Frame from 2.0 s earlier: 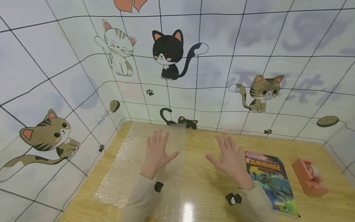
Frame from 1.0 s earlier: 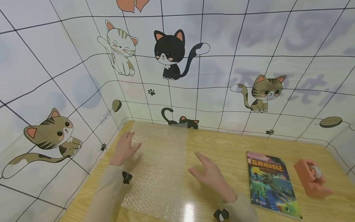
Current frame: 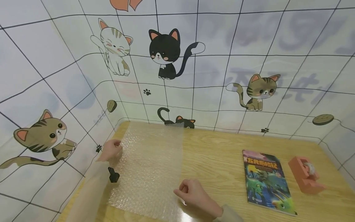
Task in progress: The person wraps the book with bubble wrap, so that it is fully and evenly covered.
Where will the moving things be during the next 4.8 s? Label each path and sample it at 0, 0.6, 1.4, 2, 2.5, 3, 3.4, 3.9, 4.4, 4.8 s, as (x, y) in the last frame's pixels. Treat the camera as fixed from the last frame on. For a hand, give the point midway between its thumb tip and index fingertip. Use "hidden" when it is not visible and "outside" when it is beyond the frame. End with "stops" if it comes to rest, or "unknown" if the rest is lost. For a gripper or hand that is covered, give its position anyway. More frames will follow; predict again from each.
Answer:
clear bubble wrap sheet: (148, 163) (148, 164) (152, 165) (161, 169) (171, 171) (178, 171) (183, 173) (189, 174) stops
left hand: (122, 145) (121, 146) (123, 150) (126, 160) (133, 168) (140, 172) (145, 173) (151, 175) (152, 176) (148, 172)
right hand: (179, 193) (179, 193) (192, 188) (204, 182) (216, 177) (224, 176) (230, 176) (237, 177) (239, 179) (241, 177)

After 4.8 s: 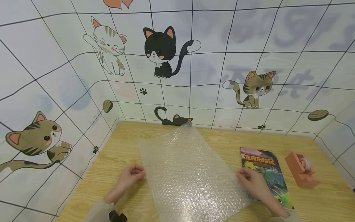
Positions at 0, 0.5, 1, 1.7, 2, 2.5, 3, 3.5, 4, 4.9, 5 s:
left hand: (146, 172) (150, 164) (160, 160) (176, 156) (184, 154) (199, 154) (213, 155) (228, 157) (241, 162) (251, 170) (252, 170)
right hand: (239, 174) (244, 172) (250, 171) (259, 171) (262, 172) (268, 172) (276, 175) (282, 179) stops

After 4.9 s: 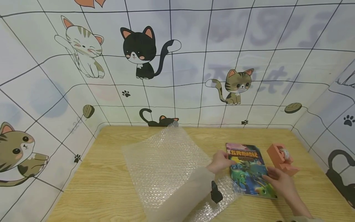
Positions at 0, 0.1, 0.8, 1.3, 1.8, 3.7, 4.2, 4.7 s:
colorful paperback book: (249, 170) (249, 169) (249, 169) (250, 168) (252, 167) (251, 158) (240, 153) (222, 150)
left hand: (236, 165) (237, 165) (238, 163) (237, 160) (238, 157) (236, 144) (224, 140) (207, 138)
right hand: (268, 171) (267, 171) (267, 170) (268, 169) (268, 170) (272, 163) (262, 157) unknown

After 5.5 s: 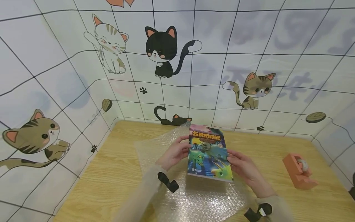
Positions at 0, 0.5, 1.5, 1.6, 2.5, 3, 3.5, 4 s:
colorful paperback book: (209, 152) (194, 155) (185, 168) (185, 169) (185, 172) (186, 173) stops
left hand: (193, 141) (179, 146) (170, 161) (171, 161) (172, 166) (172, 168) (173, 168) (174, 170)
right hand: (229, 154) (215, 157) (206, 168) (206, 169) (205, 172) stops

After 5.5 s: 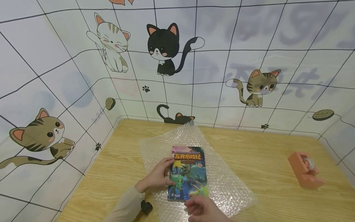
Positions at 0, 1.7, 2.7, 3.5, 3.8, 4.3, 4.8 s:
left hand: (178, 172) (178, 172) (177, 164) (178, 169) (178, 172) stops

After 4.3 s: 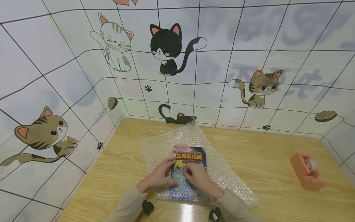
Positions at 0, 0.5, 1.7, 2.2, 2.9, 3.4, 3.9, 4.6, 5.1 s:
right hand: (188, 174) (188, 173) (202, 141) (204, 136) (205, 132) (205, 133) (203, 138) (202, 151) (201, 156)

